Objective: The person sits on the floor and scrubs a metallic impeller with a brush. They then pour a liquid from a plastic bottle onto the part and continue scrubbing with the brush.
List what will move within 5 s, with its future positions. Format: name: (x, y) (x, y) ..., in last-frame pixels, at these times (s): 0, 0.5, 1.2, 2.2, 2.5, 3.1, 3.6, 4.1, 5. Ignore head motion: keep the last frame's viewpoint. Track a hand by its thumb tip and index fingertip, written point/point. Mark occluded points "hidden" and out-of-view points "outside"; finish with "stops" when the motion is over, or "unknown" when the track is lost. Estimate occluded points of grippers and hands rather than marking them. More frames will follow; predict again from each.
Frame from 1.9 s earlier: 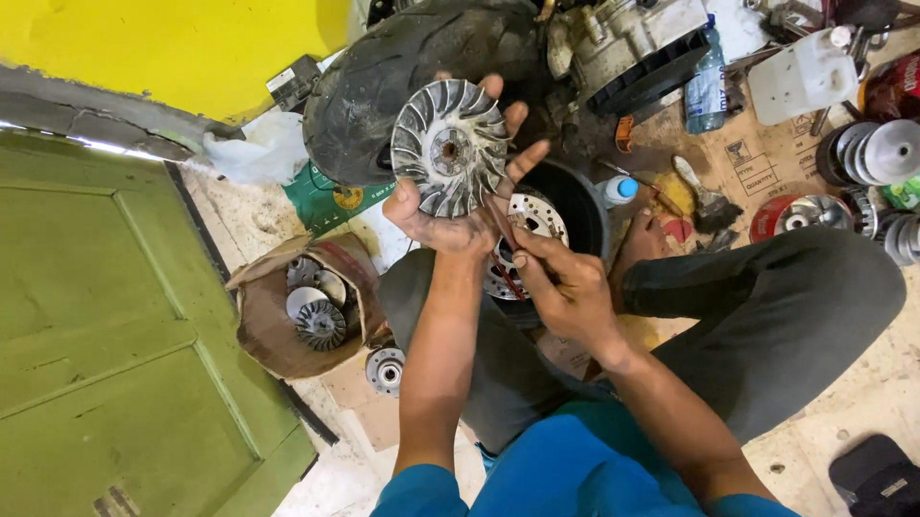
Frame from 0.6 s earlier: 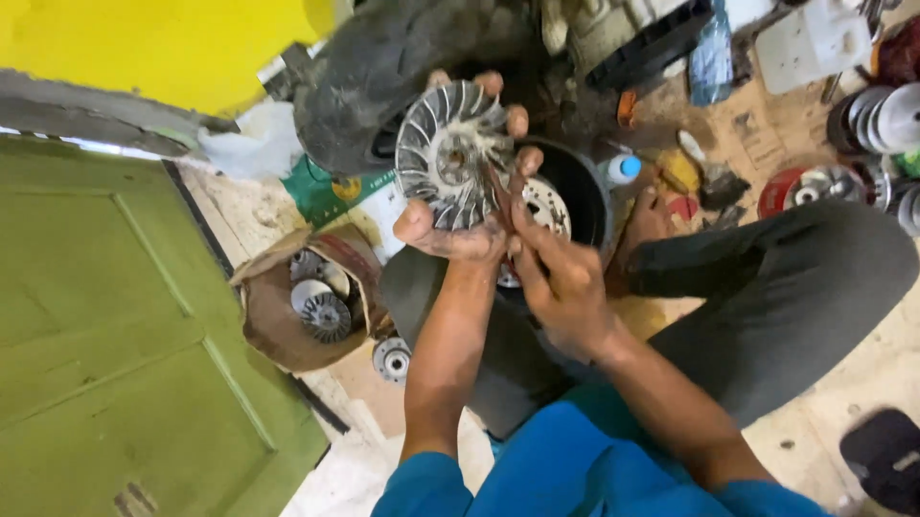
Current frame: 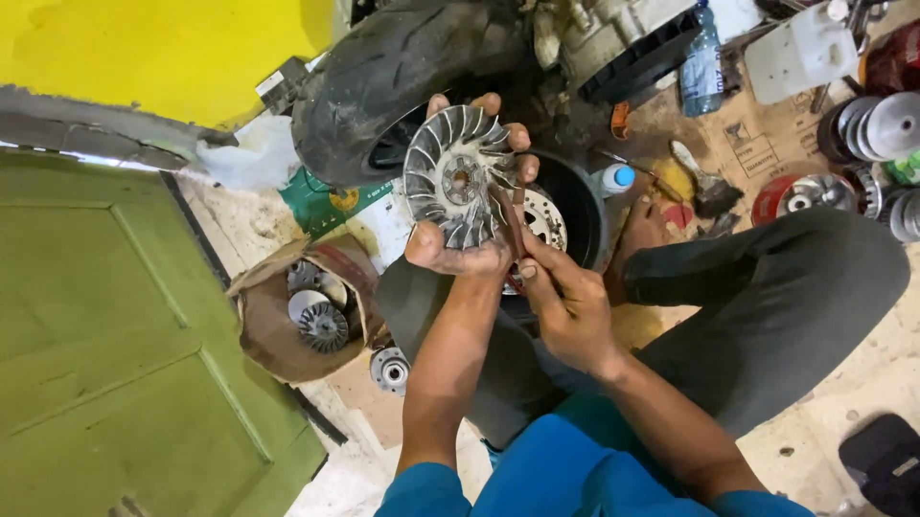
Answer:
finned metal impeller: (459, 177) (461, 177) (463, 194) (471, 186) (441, 178) (438, 168) (441, 168) (437, 177) (474, 175)
thin brown-handled scrub brush: (509, 223) (509, 219) (502, 232) (505, 221) (534, 270) (554, 281) (539, 277) (504, 241) (518, 229)
left hand: (430, 223)/(446, 102) (443, 227)/(443, 104) (457, 242)/(436, 129) (448, 181)/(475, 115) (407, 240)/(417, 98) (364, 176)/(432, 90) (360, 194)/(435, 87) (382, 222)/(423, 104) (429, 206)/(469, 96)
right hand: (527, 272)/(524, 231) (529, 265)/(527, 229) (526, 277)/(525, 249) (524, 276)/(524, 243) (552, 305)/(551, 273) (575, 303)/(558, 298) (558, 310)/(556, 269) (530, 279)/(520, 245) (536, 267)/(532, 232)

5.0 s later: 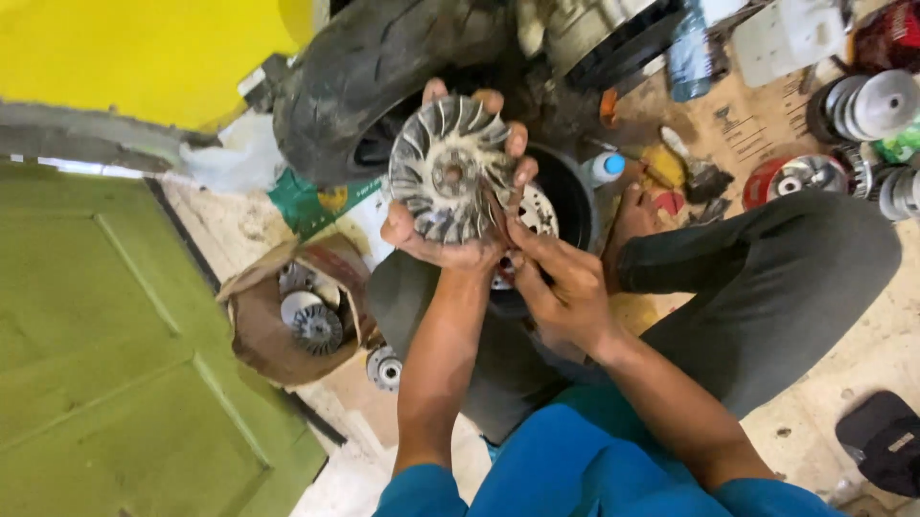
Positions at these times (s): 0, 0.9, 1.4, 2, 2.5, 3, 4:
finned metal impeller: (451, 171) (410, 158) (432, 152) (508, 132) (521, 135) (514, 149) (492, 146)
thin brown-handled scrub brush: (502, 223) (519, 199) (535, 223) stops
blue Mizone bottle with dark blue cap: (689, 52) (689, 52) (689, 52) outside outside (791, 20) (690, 278)
left hand: (405, 205)/(442, 89) (350, 197)/(378, 86) (373, 181)/(407, 78) (458, 129)/(491, 69) (457, 129)/(515, 71) (465, 141)/(521, 88) (439, 156)/(503, 83)
right hand: (522, 261)/(516, 226) (533, 214)/(534, 212) (574, 179)/(571, 176) (659, 80)/(716, 45) (746, 36)/(788, 25) unknown

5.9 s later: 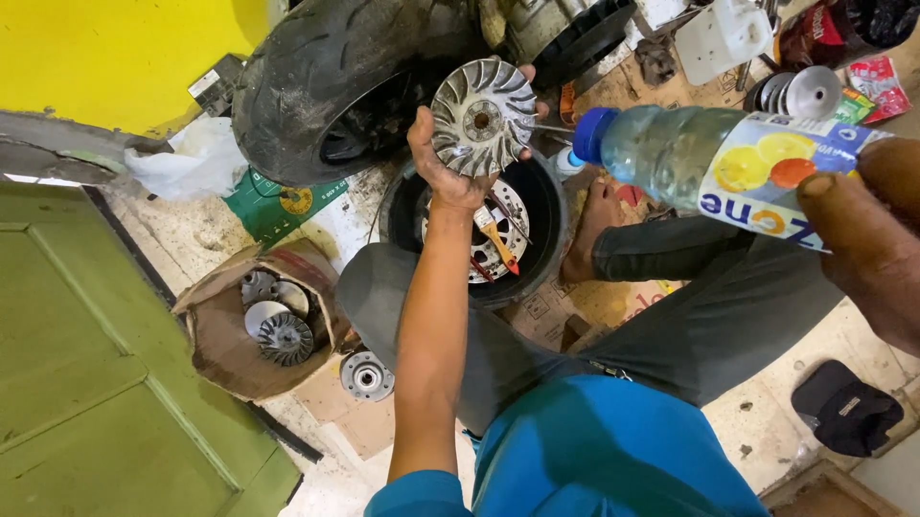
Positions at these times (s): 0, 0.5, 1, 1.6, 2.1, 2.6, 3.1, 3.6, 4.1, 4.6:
blue Mizone bottle with dark blue cap: hidden hidden (712, 195) (718, 209) (850, 102) (657, 71) (633, 98) stops
whitish bottle with light blue cap: (568, 162) (568, 162) (568, 162) (568, 162) (568, 162) (568, 162) (568, 162) (569, 165) (682, 89) (740, 40)
left hand: (419, 105)/(492, 62) (421, 107)/(496, 71) (416, 102)/(496, 60) (402, 102)/(490, 55) (422, 112)/(477, 57) (414, 109)/(473, 75) (466, 118)/(456, 72) (427, 99)/(488, 89) (424, 106)/(478, 63) (437, 113)/(496, 74)

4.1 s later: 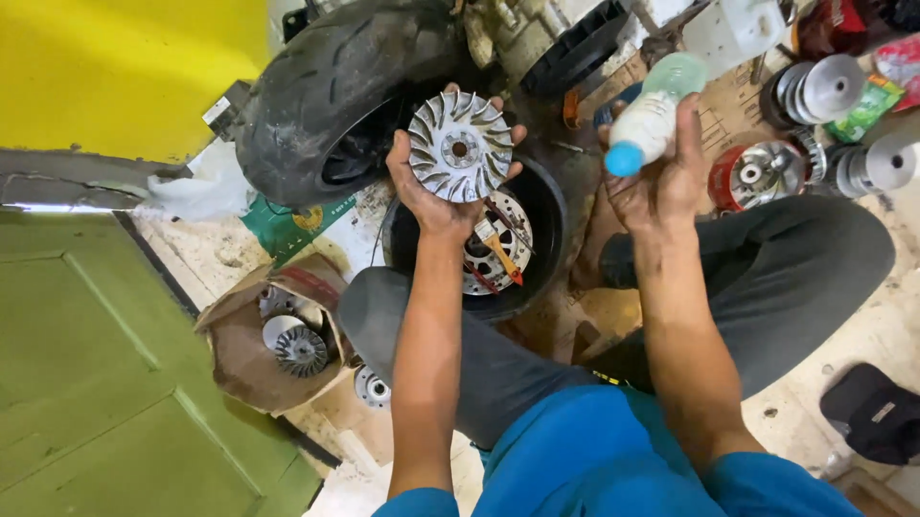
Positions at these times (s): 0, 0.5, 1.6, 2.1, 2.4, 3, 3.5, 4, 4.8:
yellow paintbrush with orange tip: (496, 248) (496, 248) (496, 248) (496, 248) (491, 244) (600, 183) (511, 165) (512, 152) (513, 157)
whitish bottle with light blue cap: (654, 115) (659, 115) (583, 184) (573, 172) (573, 172) hidden hidden hidden hidden
left hand: (404, 137)/(458, 90) (418, 142)/(476, 100) (398, 136)/(458, 94) (402, 141)/(444, 111) (393, 141)/(434, 107) (376, 137)/(434, 84) (432, 167)/(438, 108) (400, 150)/(437, 86) (411, 152)/(448, 111)
right hand: (689, 100)/(644, 94) (629, 94)/(704, 48) (592, 170)/(590, 179) (559, 167)/(571, 153) (492, 266)/(512, 261) (595, 209)/(593, 176) (481, 175)/(484, 155) (471, 154)/(474, 144) (462, 161)/(468, 150)

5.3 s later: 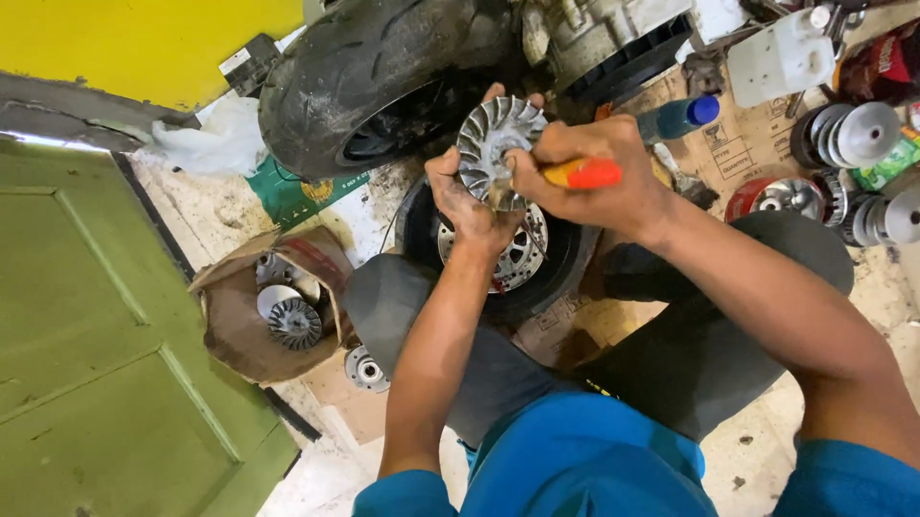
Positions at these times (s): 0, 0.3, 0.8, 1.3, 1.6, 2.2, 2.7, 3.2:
finned metal impeller: (502, 152) (498, 154) (495, 151) (492, 135) (488, 142) (484, 141) (472, 147) (476, 149)
yellow paintbrush with orange tip: (556, 175) (568, 174) (571, 155) (571, 158) (572, 174) (578, 215) (580, 201) (591, 172)
left hand: (454, 115)/(498, 100) (443, 157)/(489, 96) (453, 172)/(448, 137) (437, 172)/(480, 138) (453, 182)/(449, 164) (479, 198)/(415, 143) (460, 169)/(445, 116) (437, 182)/(454, 110)
right hand: (516, 181)/(550, 200) (520, 171)/(564, 188) (521, 172)/(561, 192) (522, 181)/(559, 185) (515, 177)/(552, 192) (526, 232)/(551, 229) (531, 228)/(555, 223) (545, 190)/(557, 182)

